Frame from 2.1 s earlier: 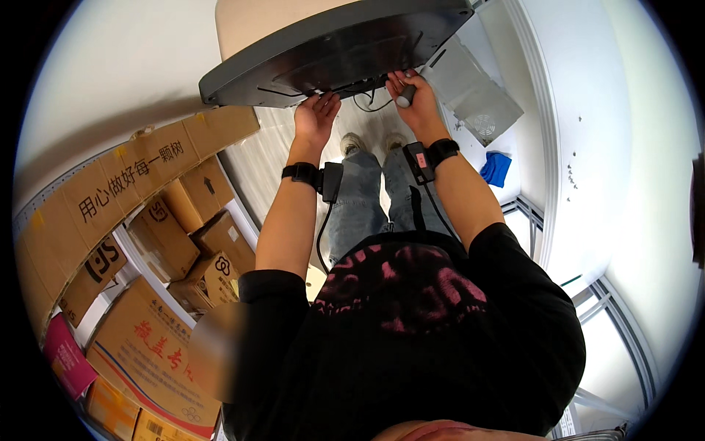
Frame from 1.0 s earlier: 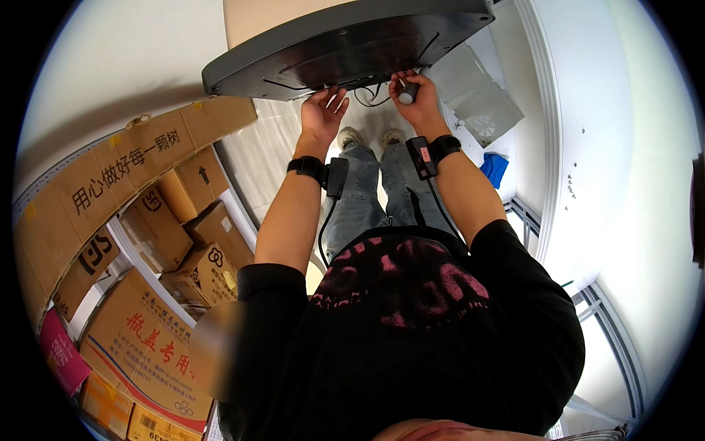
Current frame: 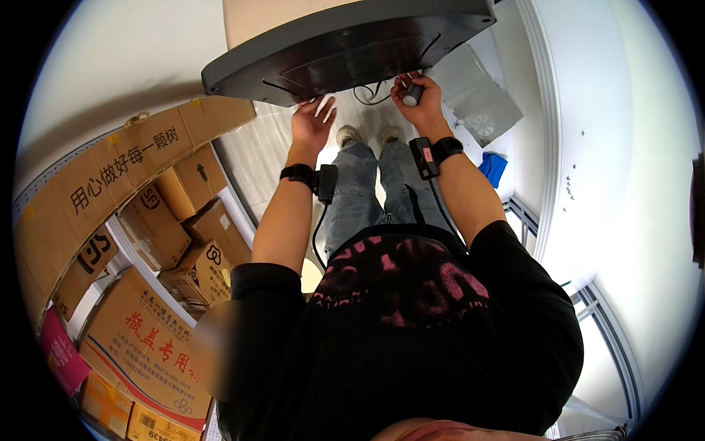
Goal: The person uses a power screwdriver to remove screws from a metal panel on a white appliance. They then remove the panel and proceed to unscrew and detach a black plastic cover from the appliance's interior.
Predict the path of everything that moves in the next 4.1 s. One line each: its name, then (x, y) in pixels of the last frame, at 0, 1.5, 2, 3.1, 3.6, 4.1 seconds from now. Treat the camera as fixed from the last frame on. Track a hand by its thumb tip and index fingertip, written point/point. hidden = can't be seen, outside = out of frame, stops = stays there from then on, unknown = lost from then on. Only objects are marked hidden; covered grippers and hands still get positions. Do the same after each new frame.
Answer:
gray-handled screwdriver: (412, 95) (483, 52) (478, 56) (276, 163) (273, 155) (274, 147)
left hand: (315, 101)/(313, 97) (257, 92)/(274, 94) (248, 91)/(255, 94) (235, 89)/(248, 85) (239, 79)/(256, 76) (250, 78)/(261, 85)
right hand: (414, 81)/(412, 74) (459, 52)/(464, 40) (459, 56)/(461, 42) (289, 188)/(288, 158) (293, 177)/(282, 155) (277, 179)/(288, 145)

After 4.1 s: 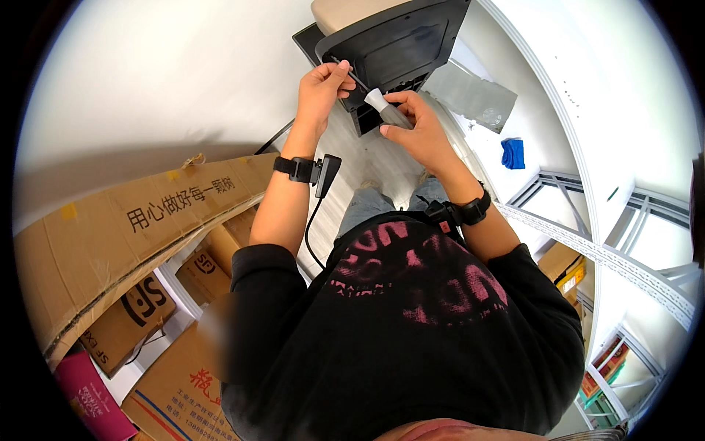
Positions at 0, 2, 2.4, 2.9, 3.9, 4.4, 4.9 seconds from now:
gray-handled screwdriver: (379, 103) (376, 114) (374, 112) (380, 113) (439, 112) (464, 54) (454, 50)
left hand: (345, 63)/(351, 71) (346, 64)/(352, 66) (346, 65)/(352, 62) (339, 63)/(351, 59) (340, 63)/(353, 65) (337, 75)/(344, 76) (358, 79)/(358, 81)
right hand: (386, 126)/(387, 101) (394, 126)/(382, 118) (396, 120)/(380, 121) (396, 130)/(388, 118) (436, 129)/(431, 121) (449, 58)/(451, 53) (441, 54)/(443, 53)

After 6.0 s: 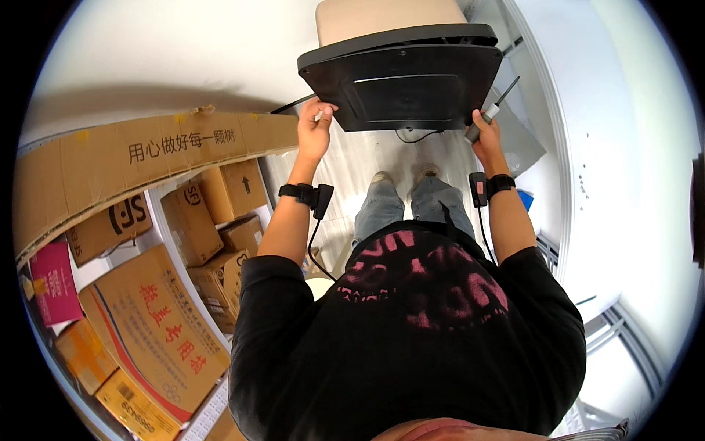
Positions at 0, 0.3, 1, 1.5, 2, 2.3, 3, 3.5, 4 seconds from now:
gray-handled screwdriver: (489, 115) (497, 106) (515, 110) (630, 166) (637, 106) (623, 103) (618, 111) (626, 135) (637, 152)
black plastic cover panel: (402, 90) (402, 88) (417, 96) (565, 96) (590, 53) (579, 56) (584, 67) stops
left hand: (331, 108)/(334, 109) (323, 91)/(331, 94) (333, 92)/(339, 97) (472, 89)/(470, 94) (516, 34)/(520, 42) (511, 35)/(517, 41) (554, 63)/(553, 64) (570, 162)/(573, 161) (569, 162)/(574, 163)
right hand: (476, 110)/(479, 110) (484, 98)/(486, 98) (505, 100)/(505, 103) (628, 146)/(619, 147) (631, 96)/(627, 95) (616, 97)/(615, 95) (612, 102)/(610, 102) (622, 124)/(621, 121) (634, 141)/(633, 136)

